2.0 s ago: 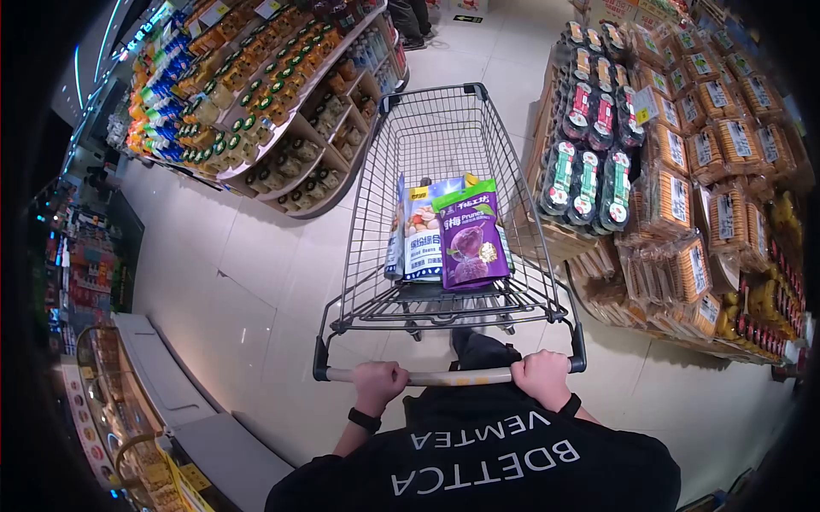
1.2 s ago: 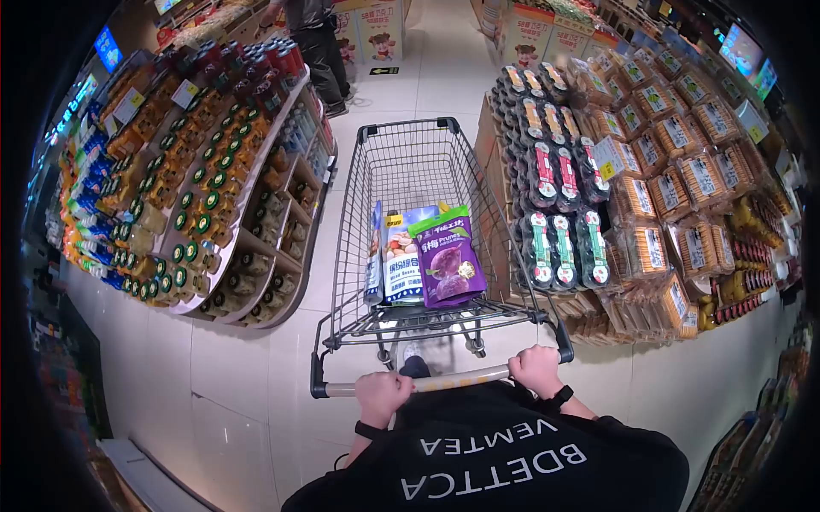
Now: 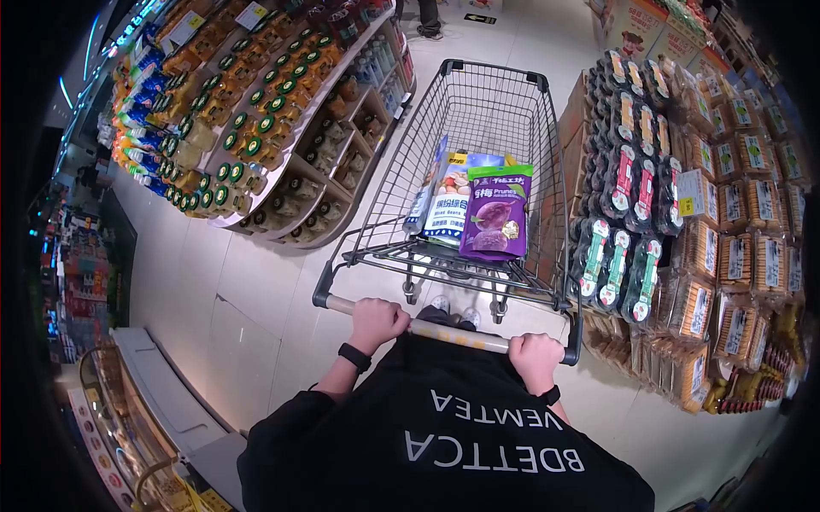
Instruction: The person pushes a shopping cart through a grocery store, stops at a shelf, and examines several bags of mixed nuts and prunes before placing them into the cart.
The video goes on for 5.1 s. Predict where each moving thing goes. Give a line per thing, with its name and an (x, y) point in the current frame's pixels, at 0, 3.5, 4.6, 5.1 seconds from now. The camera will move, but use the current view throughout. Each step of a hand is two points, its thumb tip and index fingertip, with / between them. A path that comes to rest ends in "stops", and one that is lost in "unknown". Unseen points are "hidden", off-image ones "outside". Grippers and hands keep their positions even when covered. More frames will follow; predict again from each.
wire shopping cart: (471, 198) (546, 2) outside (637, 8)
left hand: (401, 310)/(395, 318) (490, 5)/(483, 6) outside outside
right hand: (521, 337)/(526, 346) (551, 14)/(555, 22) outside (615, 2)/(613, 8)

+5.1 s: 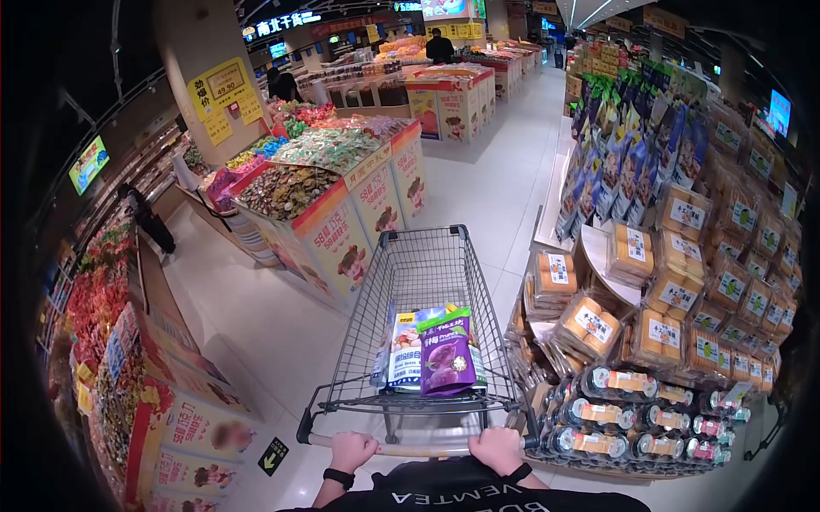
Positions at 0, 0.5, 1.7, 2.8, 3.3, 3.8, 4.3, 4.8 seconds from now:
wire shopping cart: (425, 330) (443, 281) (480, 207) (516, 165) (519, 155) (516, 148) stops
left hand: (372, 441)/(371, 445) (388, 342)/(382, 348) (446, 189)/(441, 195) (493, 146)/(490, 150) (498, 137)/(494, 141) (497, 131)/(494, 134) (494, 128)/(493, 129) (522, 99)/(523, 97)
right hand: (473, 438)/(486, 444) (478, 351)/(490, 360) (498, 204)/(505, 211) (529, 154)/(533, 160) (531, 142)/(535, 148) (528, 133)/(529, 136) (523, 126)/(525, 128) (536, 110)/(537, 110)

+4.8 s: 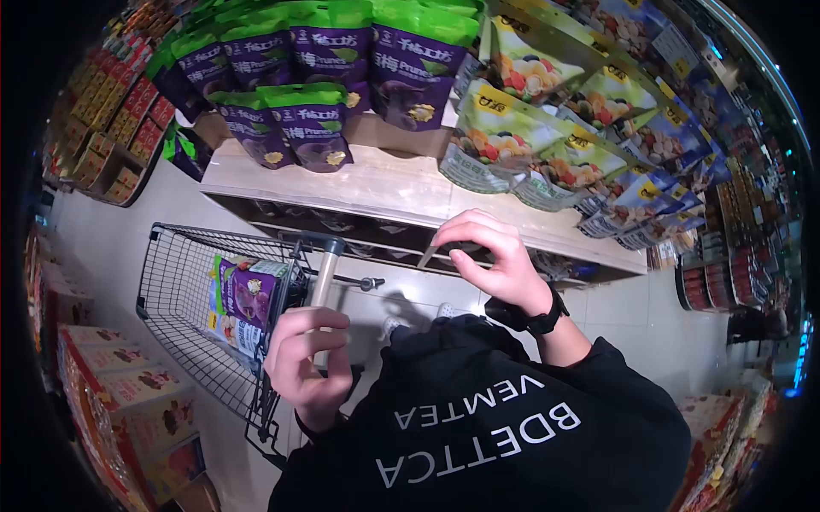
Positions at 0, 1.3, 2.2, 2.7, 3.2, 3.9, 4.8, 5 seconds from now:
purple and green prunes bag: (249, 296) (249, 296) (249, 296) (241, 293) (246, 290) (310, 100) (410, 140) (407, 139)
left hand: (341, 349)/(332, 342) (349, 274)/(328, 253) (268, 279)/(268, 271) (192, 285)/(201, 289) (224, 304)/(230, 307) (267, 139)/(249, 117) (390, 153)/(381, 137) (384, 154)/(365, 139)
right hand: (455, 257)/(444, 245) (494, 307)/(497, 311) (329, 223)/(325, 221) (219, 271)/(228, 263) (239, 293)/(239, 277) (320, 144)/(329, 123) (416, 169)/(425, 155) (414, 169)/(431, 151)

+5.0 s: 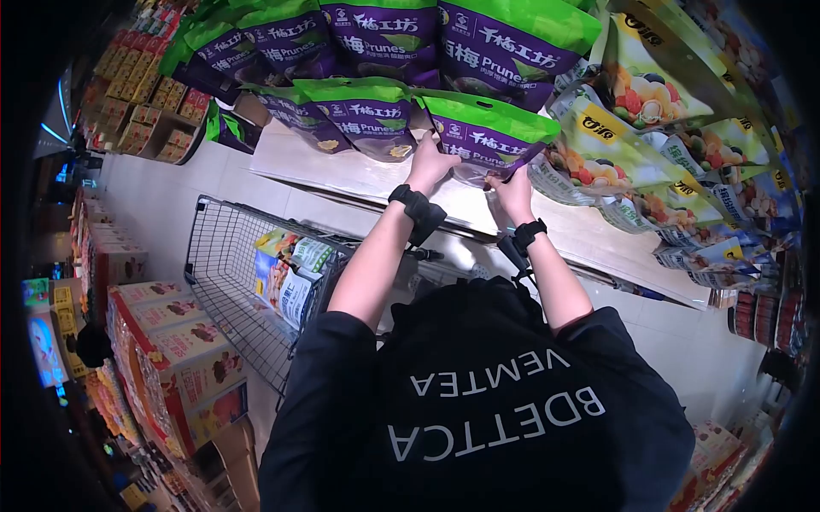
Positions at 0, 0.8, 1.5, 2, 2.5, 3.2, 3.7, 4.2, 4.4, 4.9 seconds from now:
wire shopping cart: (263, 282) (269, 322) (327, 367) (433, 416) (457, 421) (480, 375) stops
blue mixed nuts bag: (282, 325) (282, 325) (282, 325) (282, 325) (282, 325) (383, 353) (408, 352) (436, 376) (496, 420) (703, 277)
left hand: (456, 158)/(433, 134) (306, 389)/(311, 395) (365, 423)/(369, 425) (452, 458)/(450, 457) (518, 465)/(519, 464) (400, 437)/(400, 425) (426, 400)/(434, 390) (465, 511)/(449, 494) outside (710, 359)/(710, 347)
right hand: (490, 178)/(512, 157) (330, 343)/(348, 326) (396, 369)/(407, 360) (498, 415)/(503, 405) (563, 421)/(567, 412) (433, 423)/(439, 411) (430, 412)/(429, 405) (562, 481)/(558, 473) (638, 478)/(633, 467) (721, 337)/(723, 329)

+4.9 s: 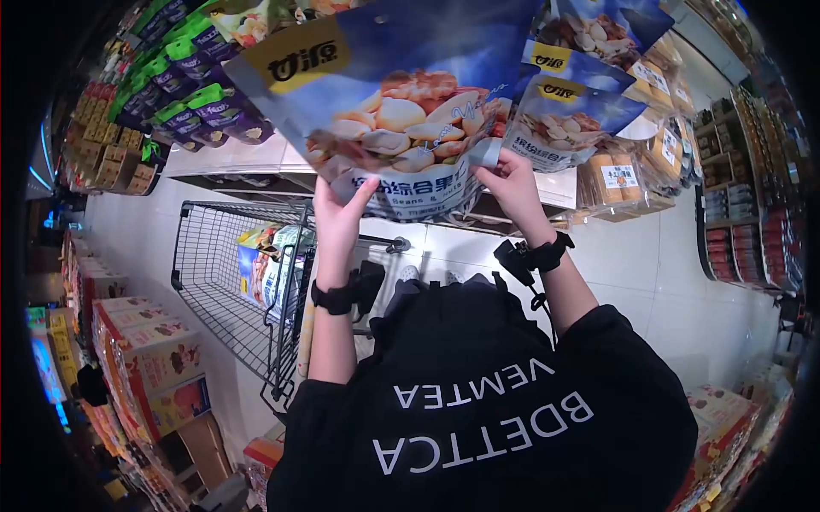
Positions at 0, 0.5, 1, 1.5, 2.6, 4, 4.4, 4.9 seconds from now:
blue mixed nuts bag: (391, 109) (451, 127) stops
blue mixed nuts bag: (260, 271) (260, 271) (260, 271) (260, 271) (184, 279) (575, 138) (569, 157) (566, 152)
left hand: (375, 180)/(353, 160) (423, 146)/(419, 134) (300, 175)/(300, 149) (142, 305)/(141, 297) (185, 310)/(188, 306) (536, 151)/(529, 146) (526, 165)/(517, 155) (470, 226)/(474, 210)
right hand: (473, 170)/(468, 156) (486, 155)/(486, 150) (422, 142)/(432, 135) (171, 272)/(179, 276) (196, 259)/(202, 259) (581, 171)/(582, 167) (574, 183)/(575, 181) (510, 222)/(513, 222)

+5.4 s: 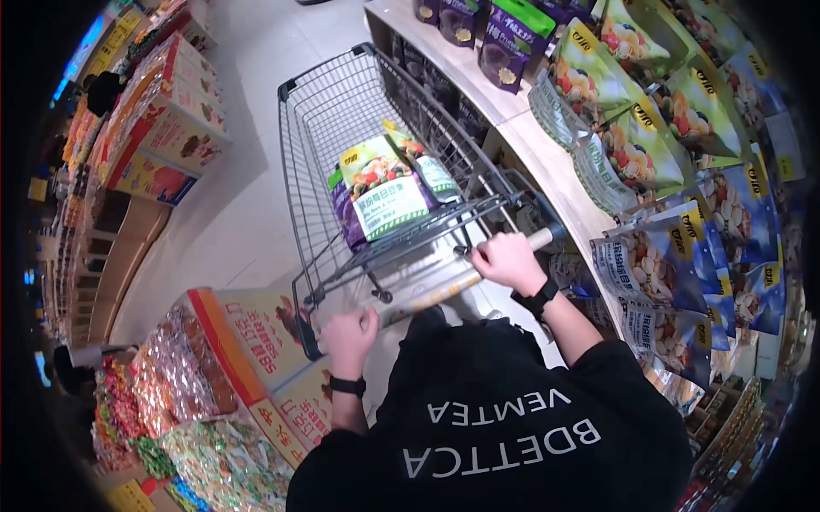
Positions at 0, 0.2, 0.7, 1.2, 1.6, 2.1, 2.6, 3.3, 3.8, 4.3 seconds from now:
wire shopping cart: (391, 186) (378, 182) (364, 162) (361, 136) (364, 145) (364, 145) (364, 145) (364, 145) (364, 145) hidden
green beans and dried fruit bag: (382, 187) (382, 187) (382, 187) (382, 187) (382, 187) (366, 140) (338, 98) (545, 18) (421, 33) (438, 75)
left hand: (372, 311)/(362, 317) (359, 307)/(354, 313) (323, 265)/(320, 275) (297, 154)/(302, 152) (300, 30)/(308, 29) (357, 158)/(343, 168) (326, 100)/(326, 102) (471, 58)/(464, 29) (314, 44)/(307, 16) (395, 89)/(389, 76)
right hand: (476, 253)/(491, 259) (472, 250)/(484, 256) (429, 213)/(444, 219) (419, 142)/(417, 144) (345, 55)/(341, 67) (383, 145)/(406, 142) (364, 100)/(369, 104) (565, 98)/(571, 77) (459, 67)/(463, 47) (497, 108)/(503, 79)

